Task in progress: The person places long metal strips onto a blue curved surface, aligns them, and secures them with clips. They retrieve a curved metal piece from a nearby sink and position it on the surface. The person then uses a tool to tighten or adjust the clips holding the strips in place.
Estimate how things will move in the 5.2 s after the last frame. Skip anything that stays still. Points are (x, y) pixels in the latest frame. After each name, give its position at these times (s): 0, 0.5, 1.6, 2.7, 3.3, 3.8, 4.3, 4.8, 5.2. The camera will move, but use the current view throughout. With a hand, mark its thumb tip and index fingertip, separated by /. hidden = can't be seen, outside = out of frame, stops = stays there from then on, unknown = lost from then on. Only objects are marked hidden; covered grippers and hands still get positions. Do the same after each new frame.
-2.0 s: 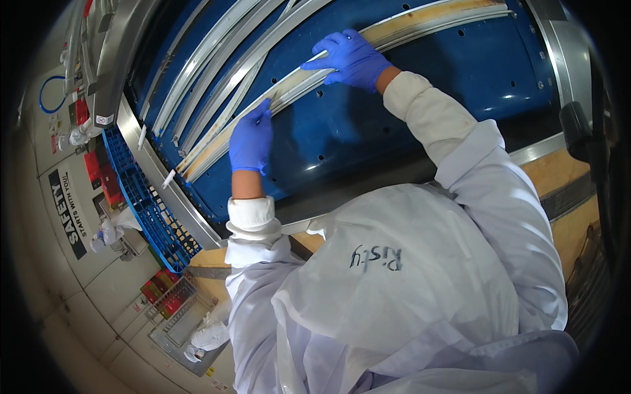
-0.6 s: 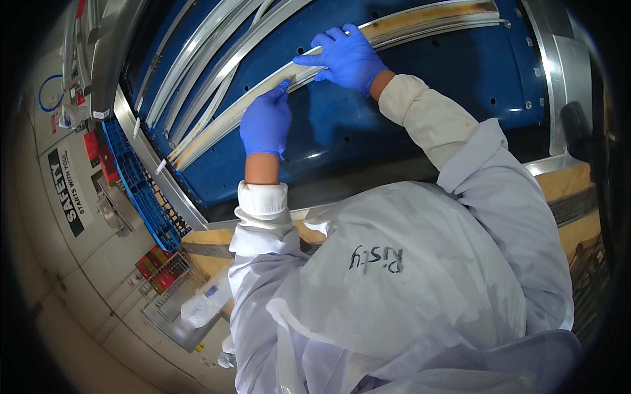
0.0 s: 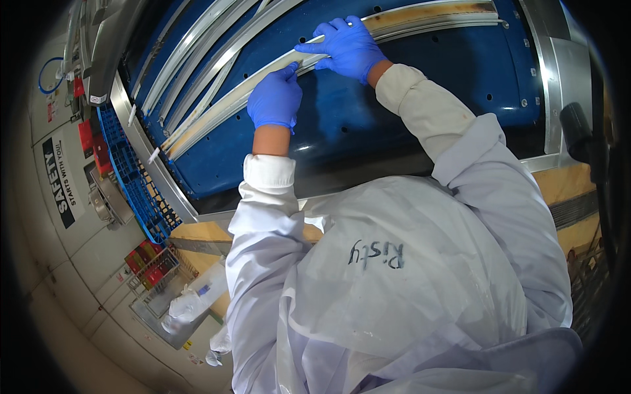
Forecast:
long stained metal strip: (293, 63) (297, 60) (297, 62) (306, 60) (316, 53) (310, 56) (310, 54) (313, 54) (315, 53)
left hand: (293, 75)/(293, 68) (301, 72)/(299, 66) (287, 80)/(287, 72) (285, 82)/(284, 77) (306, 70)/(303, 66) (301, 73)/(296, 69) (310, 70)/(306, 65) (317, 66)/(313, 61) (325, 63)/(319, 59)
right hand: (321, 63)/(301, 49) (322, 64)/(302, 47) (324, 65)/(305, 46) (353, 53)/(327, 41) (348, 57)/(324, 42) (331, 62)/(311, 52) (334, 61)/(316, 47) (340, 59)/(326, 44) (341, 57)/(325, 44)

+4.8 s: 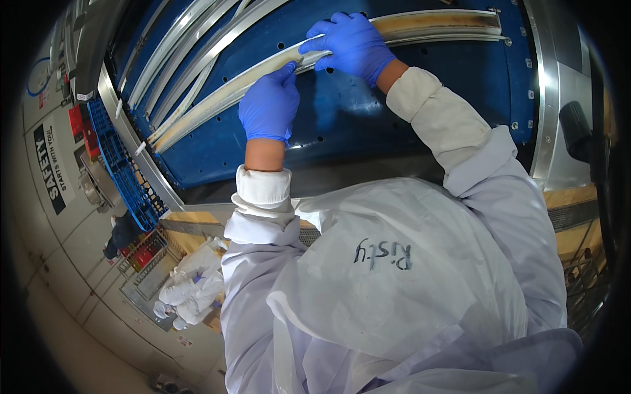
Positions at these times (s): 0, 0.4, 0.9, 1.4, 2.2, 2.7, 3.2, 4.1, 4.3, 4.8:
long stained metal strip: (291, 59) (293, 58) (296, 56) (297, 58) (304, 53) (287, 61) (298, 56) (309, 50) stops
small steel scissors: hidden hidden hidden hidden hidden hidden (332, 60) (347, 51) (340, 55) (337, 56)
left hand: (293, 74)/(290, 67) (301, 72)/(296, 65) (307, 70)/(302, 65) (315, 66)/(310, 59) (329, 59)/(325, 52) (322, 57)/(319, 48) (331, 65)/(329, 56) (348, 53)/(340, 48) (342, 56)/(336, 52) (338, 56)/(333, 51)
right hand: (319, 64)/(306, 48) (320, 63)/(304, 49) (329, 61)/(311, 44) (340, 57)/(325, 39) (367, 47)/(352, 26) (362, 46)/(346, 25) (375, 45)/(358, 24) stops

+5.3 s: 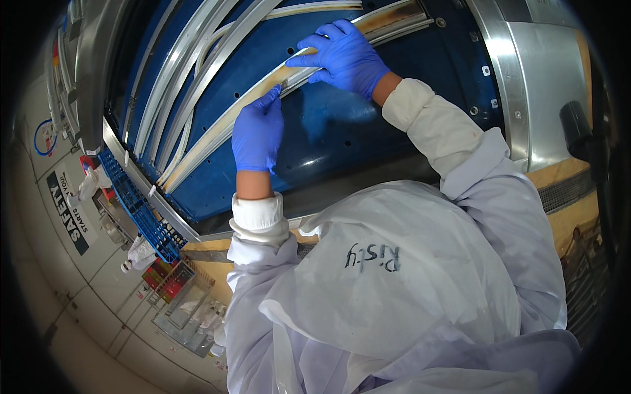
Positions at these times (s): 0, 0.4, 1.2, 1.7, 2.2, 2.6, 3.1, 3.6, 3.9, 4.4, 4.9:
small steel scissors: (279, 96) (285, 92) (296, 82) (301, 81) (292, 81) (295, 83) (309, 74) (314, 71) (316, 70) (325, 65) (287, 97)
left hand: (279, 97)/(278, 90) (283, 94)/(282, 89) (295, 84)/(292, 78) (299, 87)/(297, 79) (291, 80)/(290, 72) (294, 84)/(291, 77) (309, 74)/(305, 66) (314, 72)/(311, 64) (316, 72)/(312, 64) (323, 68)/(320, 60) (287, 103)/(282, 87)
right hand: (313, 74)/(293, 62) (313, 74)/(289, 61) (312, 72)/(292, 59) (339, 57)/(319, 40) (335, 57)/(314, 39) (336, 59)/(314, 40) (334, 58)/(313, 41) (335, 58)/(315, 40) (333, 60)/(311, 34) (332, 58)/(314, 24) (336, 53)/(322, 18)

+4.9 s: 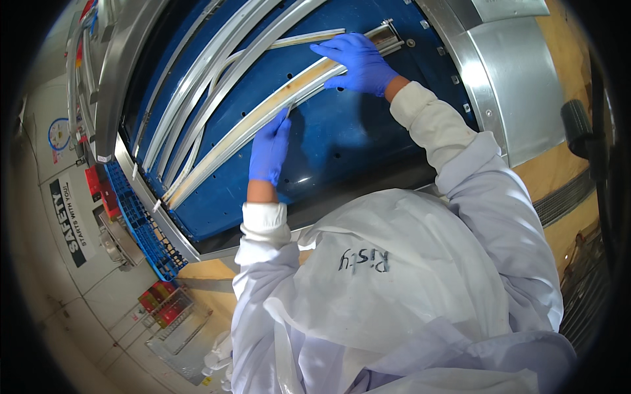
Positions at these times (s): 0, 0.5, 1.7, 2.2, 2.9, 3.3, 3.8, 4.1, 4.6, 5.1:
long stained metal strip: (264, 110) (220, 157) (220, 157) (220, 157) (225, 148) stops
small steel scissors: (287, 116) (288, 165) (393, 105) (380, 69) (365, 63) (372, 59) (373, 58) (374, 58) (380, 53) (390, 48)
left hand: (287, 120)/(283, 107) (296, 181)/(273, 154) (283, 177)/(291, 169) (282, 126)/(268, 111) (294, 102)/(278, 83) stops
right hand: (327, 78)/(315, 48) (297, 183)/(295, 171) (387, 106)/(380, 89) (388, 73)/(373, 63) (367, 60)/(362, 56) (380, 59)/(368, 52) (378, 60)/(369, 53) (381, 61)/(372, 52) (386, 56)/(378, 48) (393, 52)/(386, 43)

